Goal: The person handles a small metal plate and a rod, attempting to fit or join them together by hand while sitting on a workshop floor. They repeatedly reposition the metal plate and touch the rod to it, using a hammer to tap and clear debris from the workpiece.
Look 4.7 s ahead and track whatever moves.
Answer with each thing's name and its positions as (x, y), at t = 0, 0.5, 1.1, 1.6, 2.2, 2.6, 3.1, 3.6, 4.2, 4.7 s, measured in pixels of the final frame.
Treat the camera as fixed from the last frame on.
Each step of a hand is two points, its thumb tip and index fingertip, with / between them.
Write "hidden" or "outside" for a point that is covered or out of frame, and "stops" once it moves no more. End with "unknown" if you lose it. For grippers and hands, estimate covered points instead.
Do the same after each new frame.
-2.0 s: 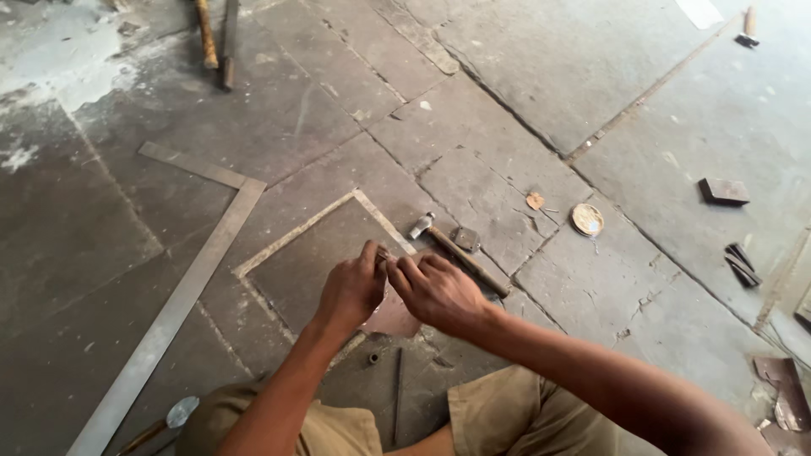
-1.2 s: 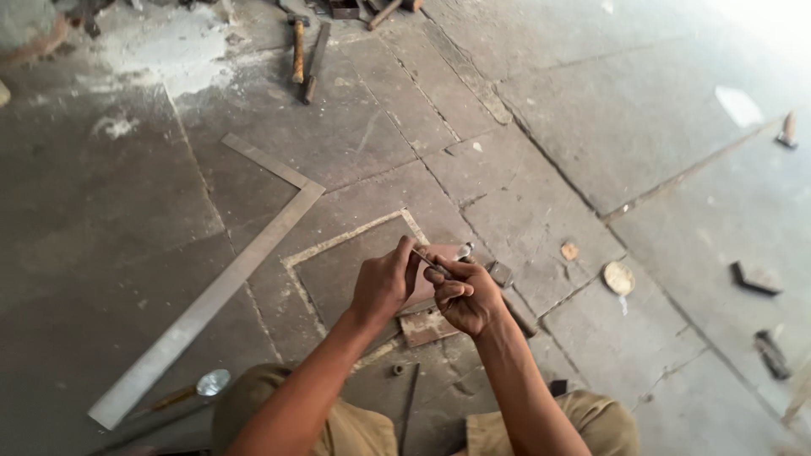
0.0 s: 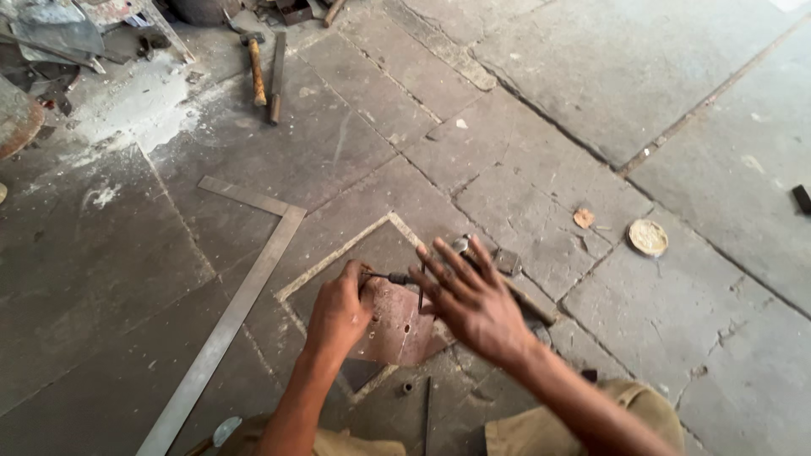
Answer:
rusty rectangular metal plate: (390, 323) (388, 303) (396, 316) (413, 315) (425, 333) (422, 333) (397, 283) (401, 283) (393, 296) (401, 299)
T-handle tap wrench: (399, 279) (390, 268) (397, 279) (457, 272) (426, 287) (425, 290) (424, 264) (422, 276) (417, 288) (422, 288)
left hand: (381, 277)/(371, 270) (369, 262)/(362, 251) (379, 271)/(374, 263) (55, 333)/(59, 341) (406, 286)/(397, 277) (405, 286)/(404, 275) (390, 272)/(384, 260) (387, 265)/(382, 251) (390, 284)/(382, 269) (389, 284)/(384, 265)
right hand: (421, 304)/(409, 266) (422, 314)/(438, 262) (413, 313)/(418, 275) (479, 252)/(466, 280) (449, 292)/(459, 255) (430, 293)/(433, 254) (440, 258)/(442, 278) (436, 253)/(428, 282) (443, 283)/(428, 287) (442, 279)/(432, 302)

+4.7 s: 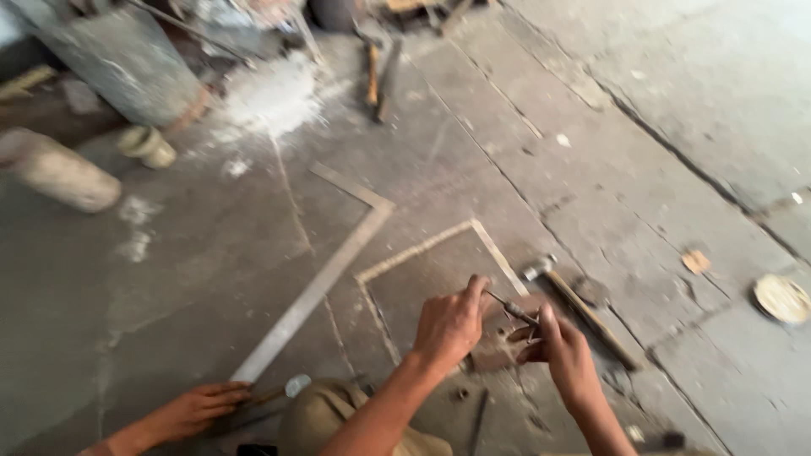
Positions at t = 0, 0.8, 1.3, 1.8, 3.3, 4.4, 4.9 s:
rusty rectangular metal plate: (492, 317) (491, 307) (486, 307) (485, 308) hidden (472, 303) (480, 305)
left hand: (481, 299)/(479, 280) (490, 299)/(489, 280) (484, 296)/(480, 282) (480, 295)/(479, 280) (581, 339)/(582, 277) (471, 295)/(464, 294) (475, 299)/(474, 286)
right hand: (539, 306)/(522, 327) (551, 295)/(517, 317) (542, 310)/(524, 331) (538, 305)/(515, 329) (534, 321)/(520, 326) (532, 313)/(523, 302) (531, 301)/(516, 297)

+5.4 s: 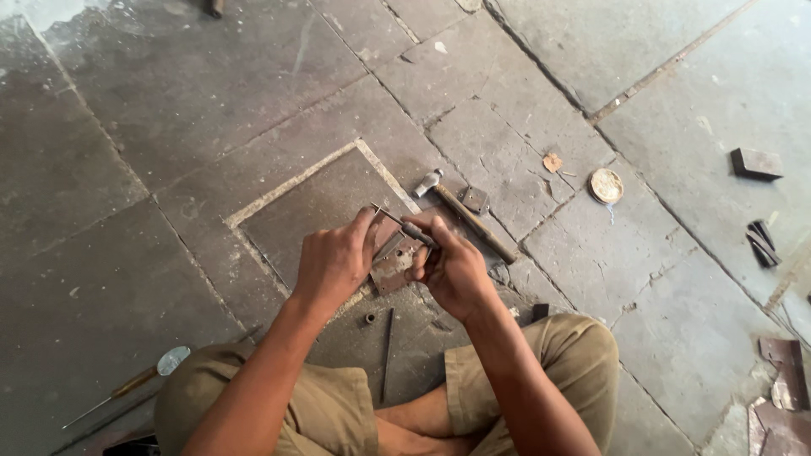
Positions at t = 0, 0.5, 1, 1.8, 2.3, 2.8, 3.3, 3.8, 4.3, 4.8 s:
rusty rectangular metal plate: (379, 234) (385, 241) (362, 320) (368, 308) (365, 303) (370, 313) (375, 317) (376, 310) stops
T-handle tap wrench: (413, 231) (420, 236) (441, 265) (433, 265) (439, 265) (439, 271) (433, 280) (432, 267) stops
left hand: (374, 231)/(372, 219) (383, 236)/(378, 226) (386, 245)/(374, 274) (383, 254)/(365, 294) (376, 254)/(369, 292) (385, 261)/(351, 298) (388, 260)/(356, 300) (385, 253)/(358, 292) stops
right hand: (428, 232)/(407, 223) (447, 217)/(403, 227) (432, 280)/(431, 251) (423, 272)/(439, 264) (420, 266)/(411, 260) (424, 267)/(420, 257) (426, 276)/(429, 270) (420, 277)/(420, 255) (424, 284)/(432, 270) (425, 281)/(417, 264)

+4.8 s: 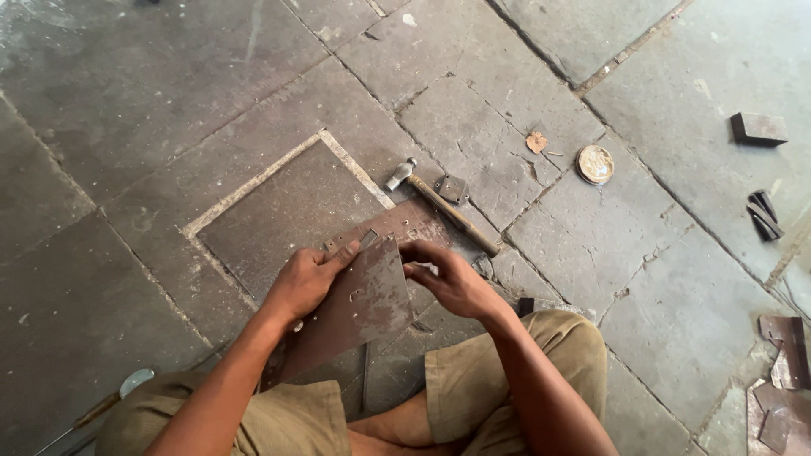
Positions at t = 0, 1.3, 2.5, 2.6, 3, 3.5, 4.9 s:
rusty rectangular metal plate: (352, 304) (357, 266) (274, 180) (288, 194) (308, 222) (306, 236) (386, 292)
T-handle tap wrench: (408, 263) (386, 255) (413, 304) (414, 307) (414, 307) (414, 307) hidden
wooden-handled ball-peen hammer: (446, 209) (446, 209) (446, 209) (446, 209) (429, 214) (338, 219) (460, 215)
left hand: (354, 247)/(329, 290) (356, 245)/(346, 231) (269, 198)/(257, 188) (276, 200)/(267, 184) (312, 226)/(287, 185) (321, 243)/(297, 188) (388, 275)/(368, 259)
right hand: (401, 274)/(392, 256) (384, 263)/(375, 241) (403, 314)/(397, 275) (417, 268)/(420, 239) (431, 236)/(442, 234) (363, 240)/(345, 210) (415, 301)/(401, 276)

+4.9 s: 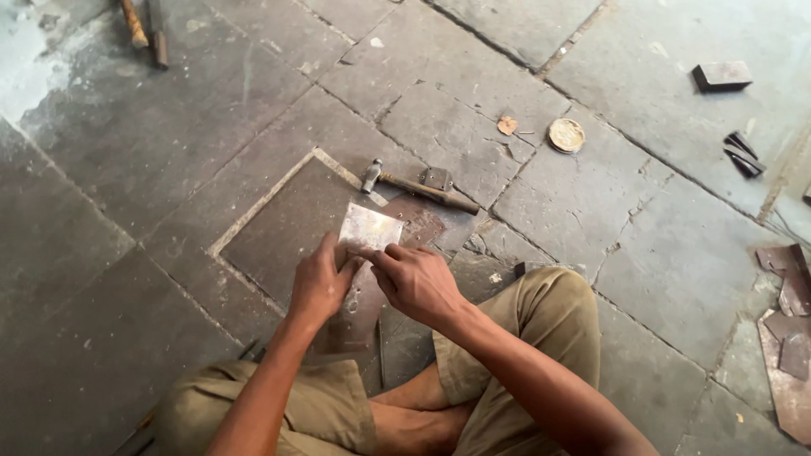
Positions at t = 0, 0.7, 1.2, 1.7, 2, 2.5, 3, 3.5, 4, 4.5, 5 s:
rusty rectangular metal plate: (359, 275) (335, 268) (345, 253) (343, 239) (339, 242) (321, 246) (323, 246) (337, 264) (335, 262) (335, 261) (336, 273)
T-handle tap wrench: hidden (359, 254) (365, 254) (360, 255) (374, 273) (362, 265) (360, 268) (371, 273) (372, 267) (371, 269) (363, 257)
left hand: (358, 259)/(339, 248) (333, 247)/(320, 232) (338, 246)/(327, 238) (337, 244)/(324, 238) (337, 260)/(329, 203) (322, 239)/(331, 215) (326, 247)/(325, 221) (341, 248)/(342, 231) (340, 249)/(341, 237) (339, 244)/(344, 241) (327, 241)/(348, 243)
right hand: (376, 272)/(361, 251) (372, 266)/(377, 224) (359, 246)/(355, 237) (359, 246)/(348, 251) (368, 252)/(354, 264) (368, 254)/(358, 242) (371, 240)/(358, 260) (390, 233)/(370, 249) (380, 241)/(367, 234) (388, 253)/(384, 240) (395, 251)/(388, 227)

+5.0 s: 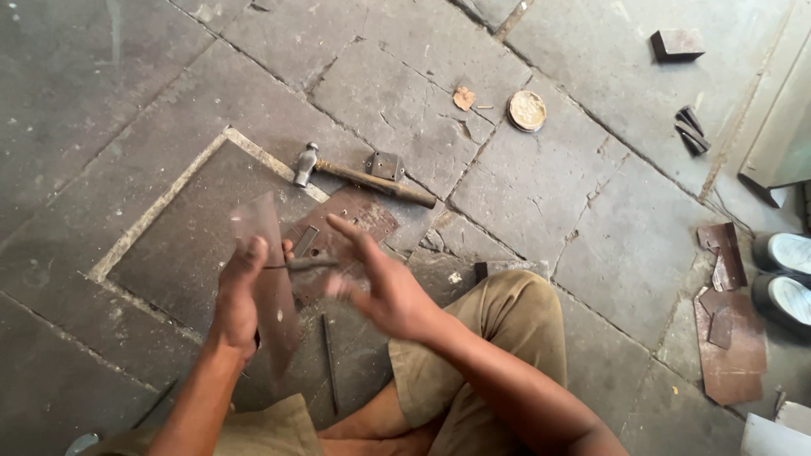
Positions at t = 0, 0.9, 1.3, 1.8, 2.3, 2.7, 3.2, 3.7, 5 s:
rusty rectangular metal plate: (271, 285) (278, 282) (288, 291) (285, 317) (281, 310) (279, 299) (286, 304) (307, 270) (289, 304)
T-handle tap wrench: (305, 263) (318, 256) (318, 262) (312, 279) (303, 269) (305, 267) (314, 274) (347, 280) (320, 276)
left hand: (257, 252)/(284, 240) (262, 241)/(286, 240) (267, 240)/(293, 245) (269, 253)/(303, 261) (262, 252)/(299, 260) (259, 258)/(286, 246) (271, 258)/(303, 265) (310, 283)/(318, 259) (275, 262)/(305, 272)
right hand: (349, 267)/(336, 229) (354, 306)/(340, 241) (348, 288)/(347, 234) (345, 317)/(324, 274) (348, 273)/(332, 227) (350, 270)/(345, 239) (348, 284)/(337, 238) (337, 260)/(333, 242) (343, 282)/(333, 243)

